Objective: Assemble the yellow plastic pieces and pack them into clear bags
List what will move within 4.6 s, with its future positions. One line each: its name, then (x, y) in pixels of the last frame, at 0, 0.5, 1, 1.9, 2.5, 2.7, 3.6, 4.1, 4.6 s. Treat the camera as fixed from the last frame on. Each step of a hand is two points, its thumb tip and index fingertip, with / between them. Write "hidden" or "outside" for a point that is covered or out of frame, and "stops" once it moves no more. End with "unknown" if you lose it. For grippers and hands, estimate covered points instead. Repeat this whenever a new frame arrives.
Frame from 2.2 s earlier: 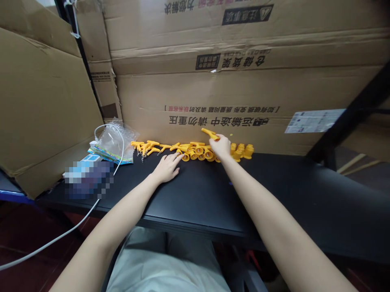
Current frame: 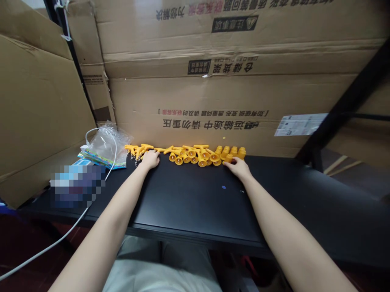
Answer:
yellow plastic corkscrew sleeve: (229, 159) (228, 159) (216, 138) (188, 159) (184, 161) (184, 162) (179, 162) stops
yellow T-handle with metal spiral: (158, 150) (158, 137) (155, 144) (160, 162) (163, 163) (163, 164) (163, 162) stops
left hand: (158, 158)/(160, 156) (158, 145)/(160, 137) (155, 140)/(154, 142) (159, 165)/(160, 165) (159, 166)/(161, 166) (159, 166)/(162, 166) (163, 164)/(163, 152) (161, 164)/(162, 155) (160, 164)/(162, 160)
right hand: (224, 163)/(227, 161) (224, 161)/(227, 159) (210, 142)/(213, 138) (187, 163)/(183, 155) (185, 164)/(185, 160) (186, 164)/(183, 160) (182, 165)/(178, 159) (181, 167)/(177, 158) (183, 157)/(184, 167)

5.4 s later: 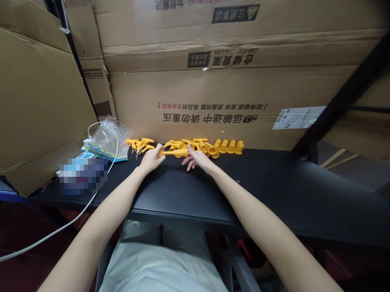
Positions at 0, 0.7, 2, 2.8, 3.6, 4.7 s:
yellow plastic corkscrew sleeve: (180, 152) (179, 152) (180, 152) (180, 153) (206, 135) (206, 148)
yellow T-handle with metal spiral: (165, 152) (164, 152) (164, 152) (165, 153) (197, 128) (201, 143)
left hand: (162, 156)/(164, 152) (163, 155)/(163, 151) (167, 156)/(164, 152) (168, 157)/(165, 152) (166, 155)/(167, 141) (166, 157)/(169, 157)
right hand: (184, 147)/(180, 157) (182, 155)/(180, 147) (182, 148)/(184, 155) (184, 144)/(182, 156) (201, 138)/(205, 132) unknown

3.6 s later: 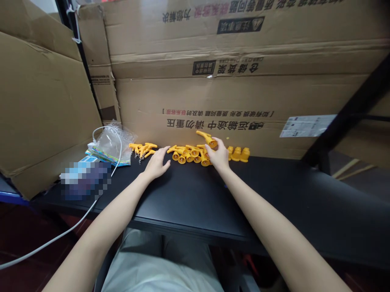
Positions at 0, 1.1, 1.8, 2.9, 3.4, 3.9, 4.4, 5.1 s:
yellow plastic corkscrew sleeve: (211, 142) (211, 155) (211, 155) hidden hidden hidden hidden hidden
yellow T-handle with metal spiral: (202, 134) (205, 149) (205, 149) hidden hidden hidden hidden hidden
yellow plastic corkscrew sleeve: hidden hidden (229, 154) (206, 167) (203, 167) (203, 166) (198, 165) (189, 162)
yellow T-handle with metal spiral: hidden (151, 152) (151, 152) (151, 152) (153, 153) (157, 142) (162, 155) (162, 157)
left hand: (169, 160)/(171, 147) (170, 163)/(173, 163) (168, 162)/(171, 162) (150, 150)/(149, 149) (154, 155)/(154, 152) (160, 144)/(157, 141) (163, 149)/(162, 149) (162, 153)/(165, 153)

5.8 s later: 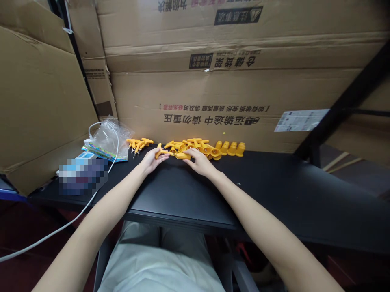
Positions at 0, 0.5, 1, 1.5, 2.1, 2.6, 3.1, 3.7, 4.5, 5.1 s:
yellow plastic corkscrew sleeve: (183, 156) (183, 156) (182, 154) (183, 153) (181, 153) (182, 153) (183, 153) (184, 154) (189, 138) (185, 147)
yellow T-handle with metal spiral: (161, 152) (165, 156) (164, 154) (164, 153) (164, 153) (165, 154) (166, 154) (167, 154) (187, 130) (183, 141)
left hand: (162, 148)/(164, 147) (166, 160)/(168, 153) (165, 158)/(167, 153) (165, 157)/(167, 152) (168, 156)/(165, 153) (170, 157)/(166, 153) (171, 158)/(166, 154) (170, 157)/(168, 153) (167, 157)/(168, 144) (165, 157)/(167, 148)
right hand: (184, 159)/(181, 154) (184, 159)/(180, 152) (186, 153)/(188, 155) (186, 149)/(185, 156) (184, 156)/(183, 150) (186, 148)/(187, 157) (187, 154)/(187, 153) (187, 145)/(189, 159) (185, 139)/(188, 134) (182, 142)/(185, 141)

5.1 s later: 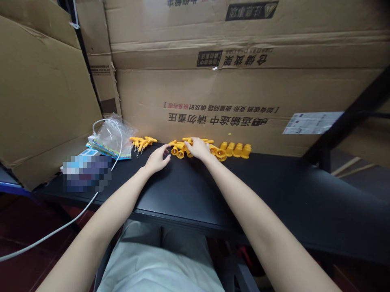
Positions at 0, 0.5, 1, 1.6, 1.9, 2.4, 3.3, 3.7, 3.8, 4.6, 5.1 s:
yellow plastic corkscrew sleeve: hidden hidden (231, 149) (236, 158) (235, 158) (235, 157) (233, 157) (241, 149) (237, 147) (190, 151) (191, 150)
yellow T-handle with metal spiral: hidden hidden hidden hidden hidden (149, 141) (156, 163) (157, 161) (156, 161) (160, 152) (161, 152)
left hand: (169, 156)/(171, 147) (170, 156)/(173, 152) (170, 156)/(173, 154) (158, 152)/(159, 149) (145, 150)/(148, 145) (149, 138)/(146, 140) (166, 159)/(165, 159) (159, 159)/(154, 156) (158, 160)/(152, 157) (160, 155)/(160, 150) (161, 155)/(161, 150)
right hand: (186, 142)/(190, 140) (233, 145)/(236, 136) (231, 152)/(228, 146) (236, 155)/(239, 150) (233, 156)/(238, 153) (233, 156)/(237, 153) (228, 159)/(232, 160) (234, 151)/(239, 149) (232, 149)/(236, 145) (191, 155)/(189, 149) (193, 154)/(191, 150)

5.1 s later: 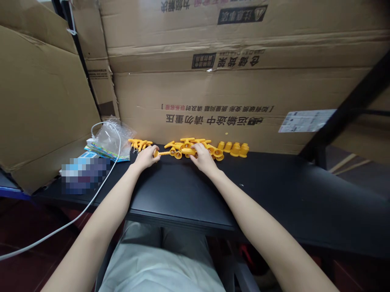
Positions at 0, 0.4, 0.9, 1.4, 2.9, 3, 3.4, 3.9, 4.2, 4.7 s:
yellow plastic corkscrew sleeve: (188, 151) (182, 154) (182, 154) (182, 157) (180, 153) stops
left hand: (159, 156)/(159, 152) (163, 156)/(163, 151) (165, 158)/(165, 156) (164, 160)/(166, 158) (165, 156)/(166, 151) stops
right hand: (191, 155)/(188, 150) (185, 156)/(182, 151) (183, 152)/(185, 153) (182, 157)/(186, 161) (186, 153)/(183, 148) (185, 154)/(183, 146) (185, 153)/(181, 152) (184, 153)/(182, 150) (184, 152)/(181, 153) (185, 150)/(181, 152)

